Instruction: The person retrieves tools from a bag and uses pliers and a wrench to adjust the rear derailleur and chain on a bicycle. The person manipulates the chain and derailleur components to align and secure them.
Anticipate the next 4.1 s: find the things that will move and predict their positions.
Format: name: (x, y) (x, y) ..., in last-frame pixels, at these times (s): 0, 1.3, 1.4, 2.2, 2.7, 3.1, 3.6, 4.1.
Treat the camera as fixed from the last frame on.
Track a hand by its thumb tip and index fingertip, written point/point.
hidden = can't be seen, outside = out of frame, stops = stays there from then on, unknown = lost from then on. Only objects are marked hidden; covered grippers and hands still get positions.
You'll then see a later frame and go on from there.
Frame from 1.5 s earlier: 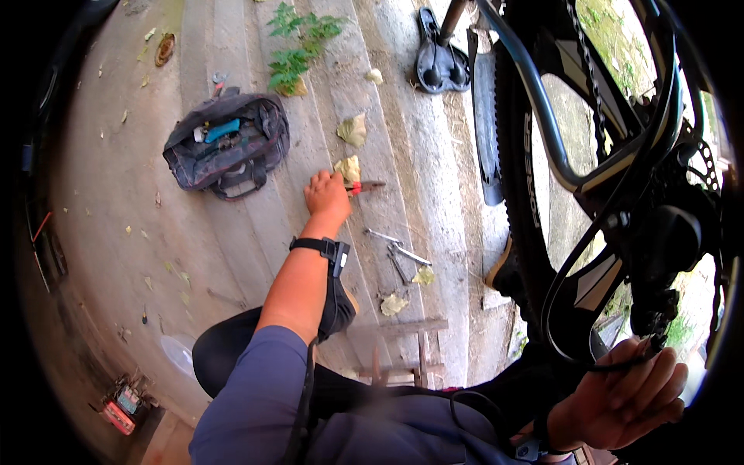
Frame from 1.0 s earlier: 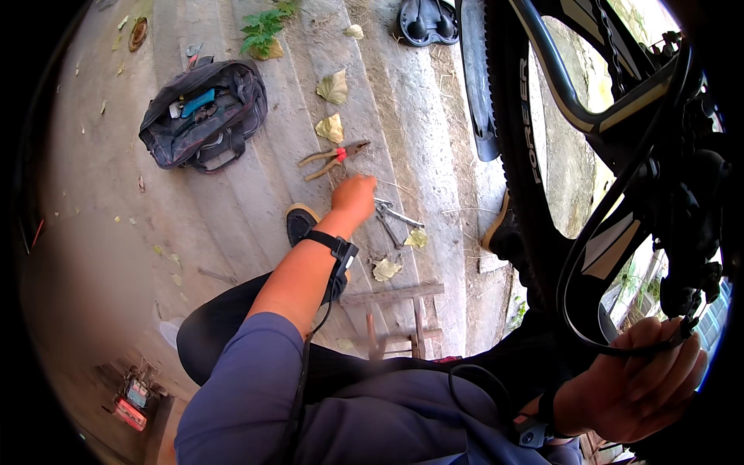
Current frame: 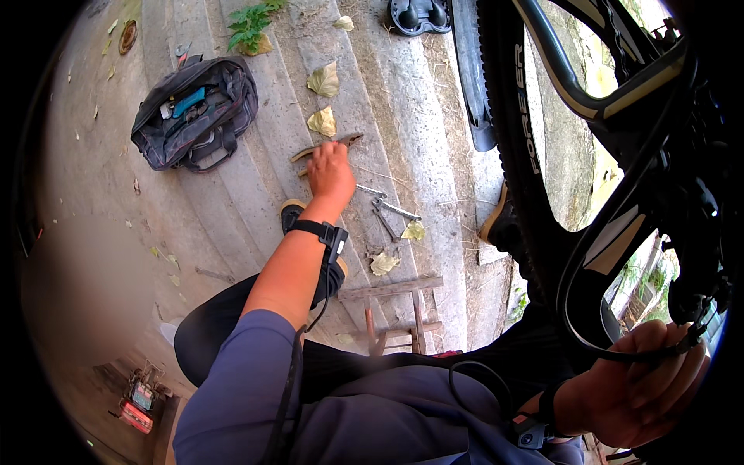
red-handled pliers: (329, 146) (330, 107) (292, 67) (337, 106) (476, 10) outside outside (462, 109)
left hand: (342, 162)/(344, 154) (329, 107)/(342, 105) (278, 81)/(320, 68) (311, 231)/(301, 71) unknown

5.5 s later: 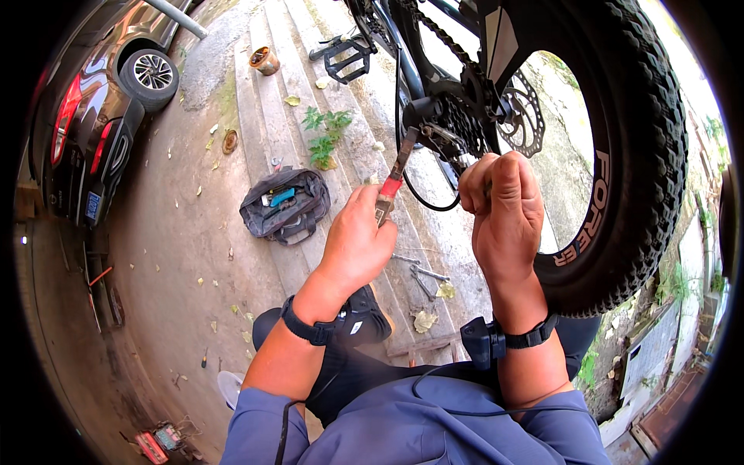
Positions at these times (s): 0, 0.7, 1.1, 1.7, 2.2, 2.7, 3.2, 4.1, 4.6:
red-handled pliers: (394, 179) (372, 130) (397, 112) (404, 113) (412, 117) (411, 127) (417, 130) (418, 143) (409, 139)
left hand: (383, 219)/(382, 199) (409, 163)/(382, 146) (428, 135)/(400, 118) (423, 138)/(404, 115) (423, 137)/(408, 117) (417, 138)/(405, 119) (419, 140)/(409, 121) (419, 138)/(413, 122) (417, 147)/(404, 125)
right hand: (508, 156)/(490, 191) (507, 157)/(490, 192) (507, 157)/(486, 192) (503, 159)/(482, 194) (499, 164)/(477, 194) (496, 165)/(474, 193) (495, 166)/(474, 193) (488, 170)/(469, 197) (500, 169)/(475, 197)

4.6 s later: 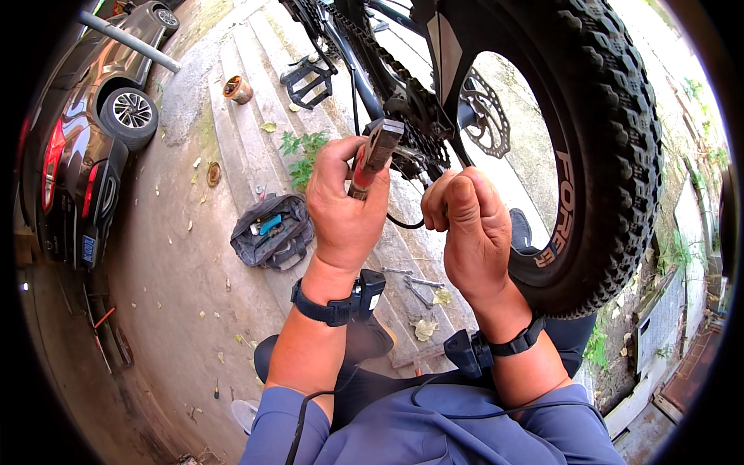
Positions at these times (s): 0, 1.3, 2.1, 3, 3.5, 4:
red-handled pliers: (373, 160) (334, 214) (355, 189) (340, 209) (382, 228) (375, 218)
left hand: (383, 167)/(366, 147) (359, 241)/(341, 209) (349, 217)/(327, 181) (364, 238)/(359, 210) (381, 276)/(421, 250) (365, 261)/(409, 241)

